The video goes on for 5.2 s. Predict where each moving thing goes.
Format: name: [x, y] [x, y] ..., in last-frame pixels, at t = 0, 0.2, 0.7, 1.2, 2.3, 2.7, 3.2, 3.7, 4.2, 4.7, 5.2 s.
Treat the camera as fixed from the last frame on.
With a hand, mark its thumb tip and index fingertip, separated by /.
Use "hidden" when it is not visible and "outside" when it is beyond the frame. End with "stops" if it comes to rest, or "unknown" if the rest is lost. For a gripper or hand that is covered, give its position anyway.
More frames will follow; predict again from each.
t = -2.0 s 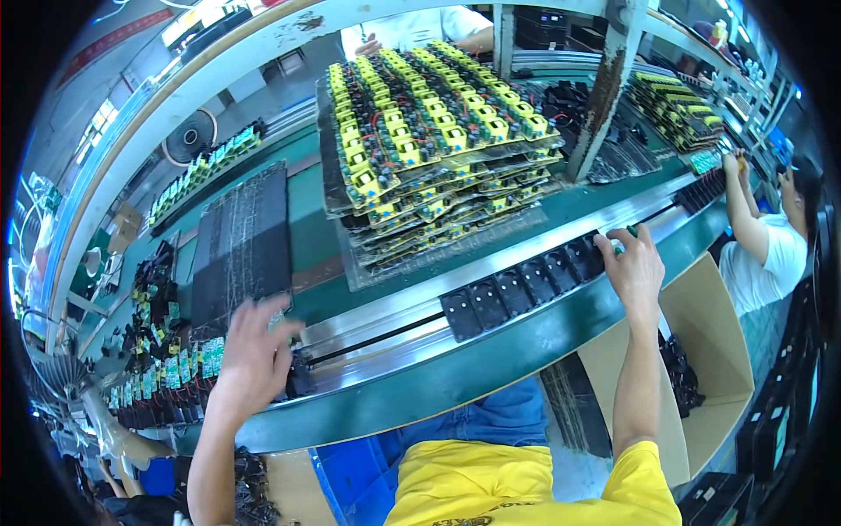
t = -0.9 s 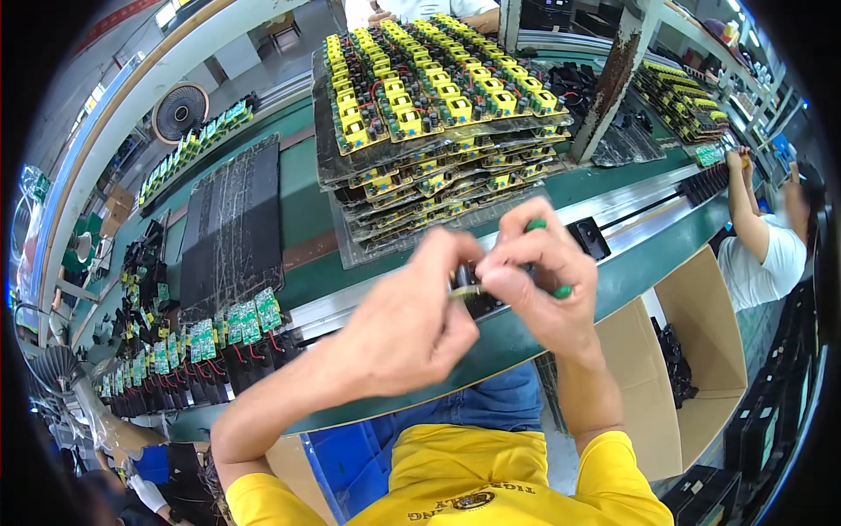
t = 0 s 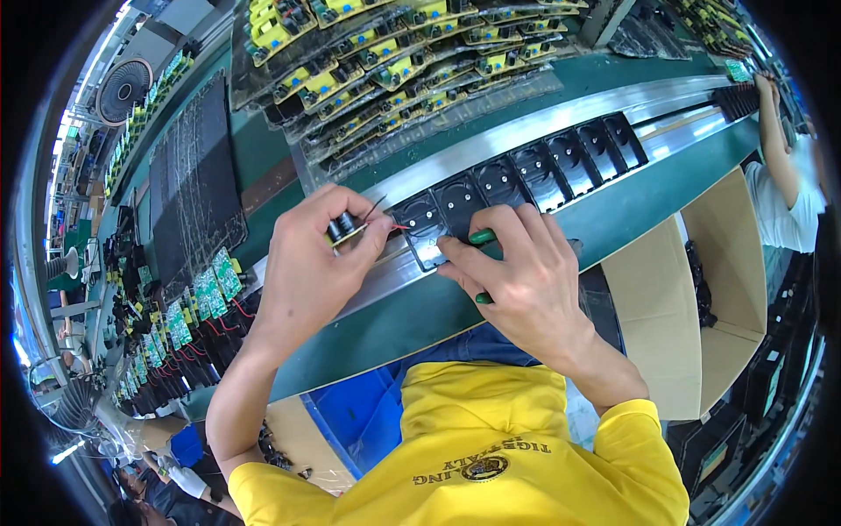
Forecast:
green-handled cutting pliers: [481, 242] [480, 245] [481, 245] [481, 244] [422, 211] [513, 232] [498, 235] [499, 231] [456, 174] [433, 185] [460, 189]
circuit board with yellow transformer: [347, 230] [353, 227] [353, 227] [361, 230] [383, 239] [386, 235] [384, 226] [406, 227] stops
black plastic housing: [423, 231] [424, 233] [424, 232] [426, 232] [422, 241] [422, 241] [433, 231] [438, 234] [432, 247] stops
left hand: [377, 233]/[371, 233] [383, 227]/[377, 227] [383, 225]/[378, 225] [385, 227]/[382, 224] [395, 226]/[395, 225] [399, 229]/[397, 227] [407, 217]/[405, 215] [416, 214]/[415, 209] [411, 223]/[406, 225] [409, 220]/[408, 218] [411, 228]/[410, 223]
right hand: [454, 263]/[451, 245] [455, 262]/[452, 246] [454, 263]/[454, 247] [455, 265]/[449, 243] [434, 107]/[406, 133] [470, 251]/[465, 217] [468, 255]/[467, 238] [471, 252]/[463, 230] [469, 87]/[410, 101] [412, 97]/[376, 124] [469, 98]/[408, 116]

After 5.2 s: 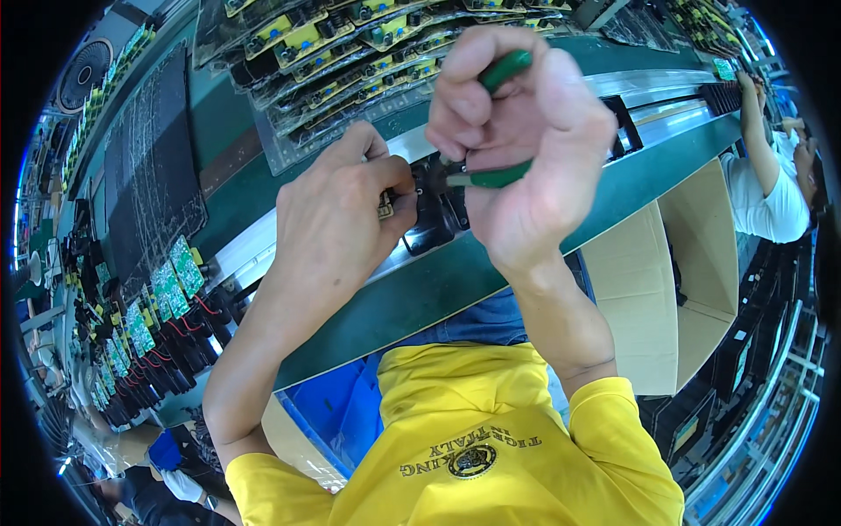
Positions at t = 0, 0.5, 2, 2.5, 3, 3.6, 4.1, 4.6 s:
green-handled cutting pliers: [480, 160] [417, 181] [621, 121] [606, 124] [456, 145] [625, 197] [471, 215] [472, 215]
circuit board with yellow transformer: [385, 204] [382, 204] [198, 254] stops
circuit board with yellow transformer: hidden hidden outside [257, 6] [329, 175] [401, 287] [331, 196] [336, 198]
black plastic housing: hidden hidden [435, 194] [417, 211] hidden hidden [413, 207] [411, 208]
row of black plastic housings: [618, 128] [618, 128] [540, 148] [539, 163] [539, 150] stops
left hand: [394, 205]/[393, 199] [392, 203]/[387, 200] [207, 226]/[211, 175] [249, 30]/outside [337, 220]/[364, 46] [485, 258]/[468, 218] [365, 200]/[356, 196] [363, 200]/[355, 196]
right hand: [500, 58]/[419, 72] [430, 78]/[397, 109] [591, 117]/[601, 126] [547, 127]/[562, 103] [379, 197]/[348, 164] [507, 272]/[521, 213] [434, 237]/[437, 214] [433, 238]/[441, 217]

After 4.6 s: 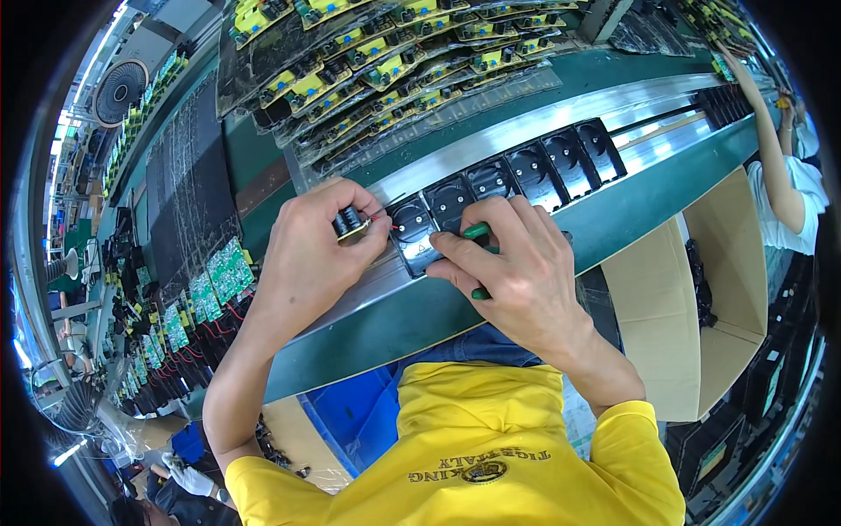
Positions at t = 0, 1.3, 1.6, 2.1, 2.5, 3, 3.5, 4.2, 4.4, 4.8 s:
green-handled cutting pliers: [476, 239] [421, 181] [454, 204] [495, 234] [489, 235] [491, 236] [485, 210] [429, 209] [457, 212] [468, 247]
circuit board with yellow transformer: [351, 224] [374, 239] [365, 237] [378, 234] [378, 227] [391, 230] [408, 237] [406, 199] [405, 185] [404, 160]
black plastic housing: [415, 234] [415, 251] [415, 251] [421, 237] [424, 234] [428, 236] [436, 237] [436, 237] [436, 237] [371, 266]
row of black plastic housings: [532, 176] [532, 176] [532, 176] [532, 176] [532, 176] [532, 176] hidden hidden hidden [498, 190]
left hand: [375, 226]/[368, 222] [380, 232]/[390, 227] [378, 227]/[386, 225] [391, 227]/[389, 222] [395, 217]/[392, 217] [402, 217]/[401, 214] [411, 230]/[411, 227] [420, 226]/[418, 220] [415, 234]/[412, 220] [391, 167]/[402, 128]
right hand: [439, 261]/[445, 241] [443, 92]/[388, 118] [389, 112]/[375, 142] [457, 261]/[452, 232] [457, 258]/[455, 237] [457, 259]/[454, 239] [506, 114]/[423, 127] [439, 101]/[438, 154] [432, 144]/[405, 155] [458, 263]/[443, 239]

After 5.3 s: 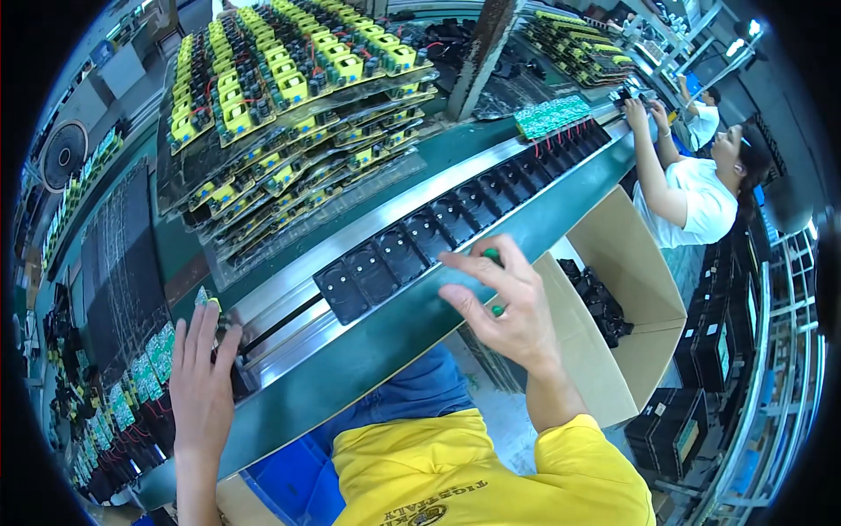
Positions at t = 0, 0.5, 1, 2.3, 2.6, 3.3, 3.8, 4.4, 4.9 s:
green-handled cutting pliers: [491, 270] [522, 274] [446, 330] [491, 333] [513, 340] [522, 366] [505, 368] [476, 371] [554, 279]
circuit board with yellow transformer: [205, 308] [180, 342] [180, 342] [180, 342] [180, 342] [180, 342] hidden hidden hidden
black plastic housing: [236, 375] [226, 384] [217, 392] [217, 392] [217, 392] [217, 392] hidden hidden hidden
batch of housings with wired green boards: [559, 134] [559, 134] [559, 134] [534, 148] [555, 143] [186, 374] [165, 387] [133, 424] [133, 424]
left hand: [225, 372]/[232, 336] [247, 380]/[222, 329] [463, 340]/[434, 275] [490, 346]/[503, 314] [509, 348]/[515, 309] [513, 379]/[518, 361] [502, 363]/[499, 347] [460, 388]/[461, 340] [351, 342]/[333, 283]
right hand: [448, 292]/[445, 261] [486, 282]/[492, 225] [559, 309]/[431, 188] [525, 171]/[495, 125] [553, 163]/[540, 120] [186, 362]/[159, 310] [156, 390]/[141, 341] [330, 458]/[310, 260] [540, 272]/[542, 240]

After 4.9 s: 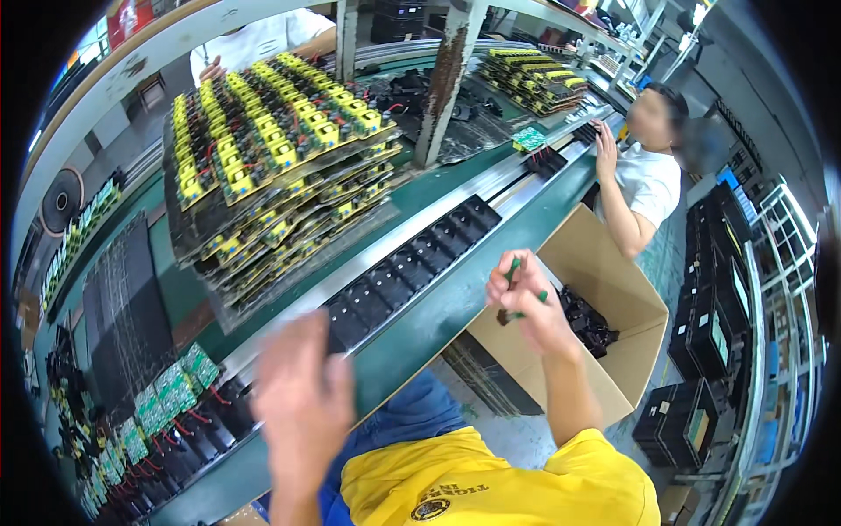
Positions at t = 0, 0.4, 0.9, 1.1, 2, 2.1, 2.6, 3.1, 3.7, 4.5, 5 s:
green-handled cutting pliers: [515, 296] [523, 211] [525, 159] [531, 182] [554, 361] [543, 368] [419, 315] [395, 351] [394, 303] [316, 379] [311, 384]
circuit board with yellow transformer: [192, 191] [192, 191] [192, 191] [192, 191] [188, 178] [192, 170] [218, 289] [329, 373] [331, 382] [223, 392] [226, 382]
small batch of housings with wired green boards: [536, 150] [533, 154] [511, 169] [485, 180] [461, 197] stops
left hand: [344, 369]/[323, 319] [234, 404]/[220, 356] [217, 434]/[194, 386] [188, 451]/[170, 407] [208, 195]/[191, 175] [203, 197]/[189, 174] [235, 298]/[203, 219] [337, 394]/[299, 271] [359, 397]/[325, 340] [247, 389]/[243, 388] [246, 384]/[242, 383]
right hand: [501, 292]/[500, 264] [540, 135]/[553, 146] [509, 154]/[529, 157] [485, 168]/[509, 168] [589, 316]/[558, 328] [582, 317]/[541, 326] [376, 338]/[361, 271] [375, 406]/[329, 372] [351, 370]/[359, 342] [303, 400]/[295, 383] [300, 397]/[292, 386]

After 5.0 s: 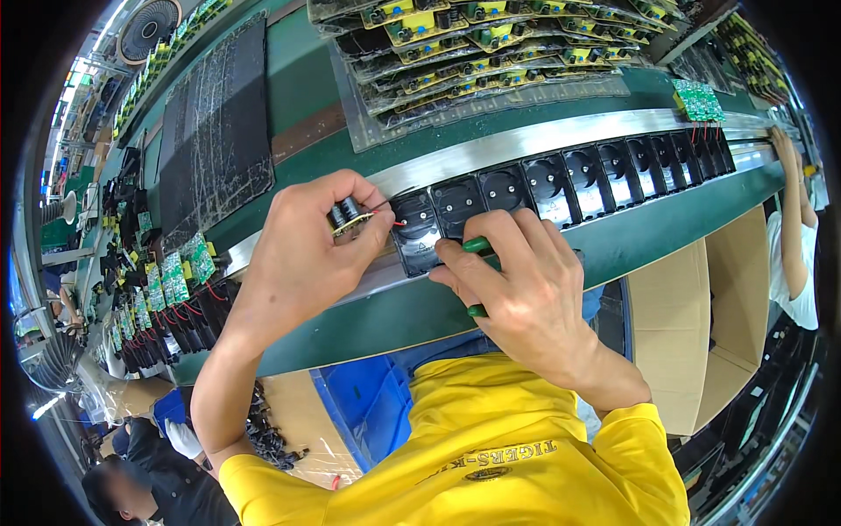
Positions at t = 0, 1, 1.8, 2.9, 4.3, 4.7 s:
green-handled cutting pliers: [477, 255] [477, 251] hidden [443, 190] [473, 251] [473, 249]
circuit board with yellow transformer: [348, 217] [352, 217] [353, 215] hidden [379, 225] [380, 228]
left hand: [378, 225]/[373, 222] [378, 224]/[372, 220] [379, 223]/[375, 217] [394, 225]/[407, 217] [399, 217]/[400, 212] [401, 219]/[398, 217]

